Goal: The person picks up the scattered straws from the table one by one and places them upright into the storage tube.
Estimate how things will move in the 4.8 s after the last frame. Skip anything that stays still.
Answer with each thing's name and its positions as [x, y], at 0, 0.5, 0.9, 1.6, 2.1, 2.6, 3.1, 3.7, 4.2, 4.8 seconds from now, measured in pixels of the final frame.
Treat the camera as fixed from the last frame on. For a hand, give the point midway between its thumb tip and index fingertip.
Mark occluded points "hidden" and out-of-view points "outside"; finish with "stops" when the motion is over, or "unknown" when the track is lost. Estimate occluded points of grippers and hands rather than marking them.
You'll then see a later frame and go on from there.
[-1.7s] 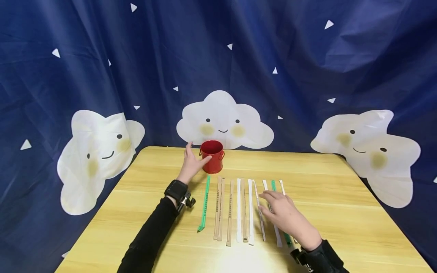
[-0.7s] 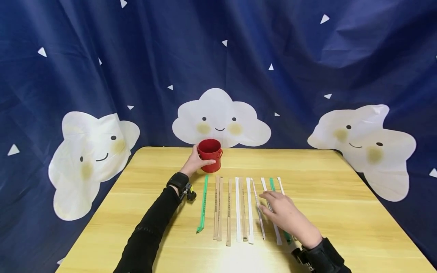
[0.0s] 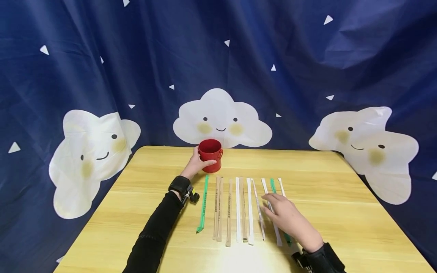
white paper-wrapped straw: [283, 192] [283, 192] [286, 203] [286, 203] [288, 200] [287, 186] [280, 172] [259, 156] [240, 146] [227, 138]
right hand: [262, 203] [277, 196] [287, 199] [288, 201] [286, 196] [283, 184] [276, 171] [257, 155] [239, 142] [226, 137]

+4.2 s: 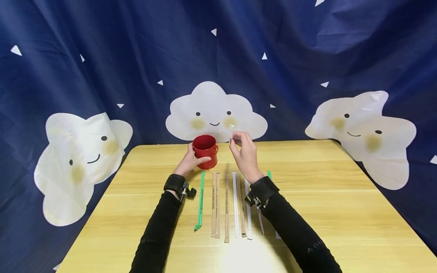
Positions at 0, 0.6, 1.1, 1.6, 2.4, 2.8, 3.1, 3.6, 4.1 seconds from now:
white paper-wrapped straw: [231, 142] [218, 135] [206, 140] [199, 143] [198, 139] [191, 141] stops
right hand: [232, 137] [219, 132] [206, 138] [198, 142] [199, 140] [197, 141] [198, 140] [215, 148] [250, 163]

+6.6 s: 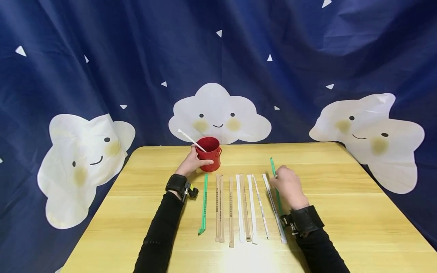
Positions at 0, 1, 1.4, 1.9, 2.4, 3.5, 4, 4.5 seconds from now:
green wrapped straw: [277, 190] [267, 170] [254, 155] [238, 144] [231, 142] [214, 141] [207, 144] [201, 145]
right hand: [278, 181] [268, 162] [255, 154] [241, 145] [235, 140] [215, 141] [206, 145] [202, 146]

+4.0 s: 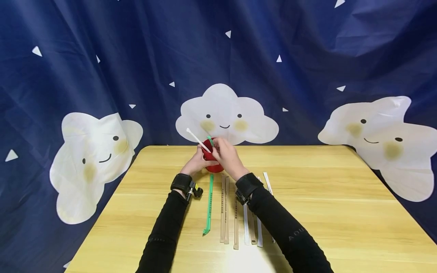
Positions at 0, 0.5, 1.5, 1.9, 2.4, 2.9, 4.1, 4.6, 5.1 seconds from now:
green wrapped straw: [213, 144] [208, 146] [205, 148] stops
white paper-wrapped straw: [274, 204] [274, 204] [274, 204] [274, 204] [274, 204] [276, 204] [277, 194] [277, 187] [278, 184]
right hand: [213, 146] [209, 146] [238, 160] [267, 179] [274, 195] [273, 200] [277, 187] [277, 182] [277, 180]

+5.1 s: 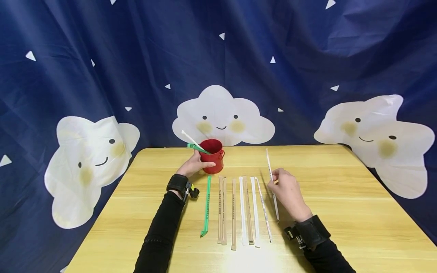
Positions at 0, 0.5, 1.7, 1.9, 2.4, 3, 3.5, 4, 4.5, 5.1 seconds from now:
white paper-wrapped straw: [272, 184] [273, 180] [256, 157] [246, 150] [229, 132] [207, 139] [203, 143] [202, 144] [199, 147] [197, 146]
right hand: [273, 180] [274, 176] [256, 155] [246, 148] [230, 132] [205, 139] [201, 142] [204, 143] [205, 143] [215, 147]

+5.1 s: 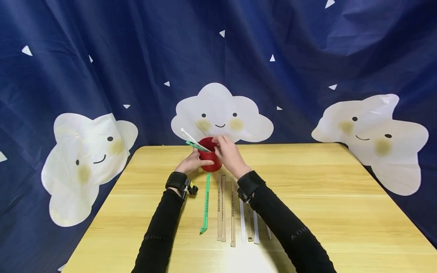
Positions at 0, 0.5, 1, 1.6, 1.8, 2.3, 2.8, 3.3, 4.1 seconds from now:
thin white printed wrapped straw: [264, 207] [264, 207] [264, 207] [263, 207] [265, 208] [263, 206] [263, 205] [262, 205] [255, 191]
right hand: [214, 145] [232, 166] [256, 182] [265, 201] [265, 204] [264, 203] [265, 204] [264, 204] [258, 191]

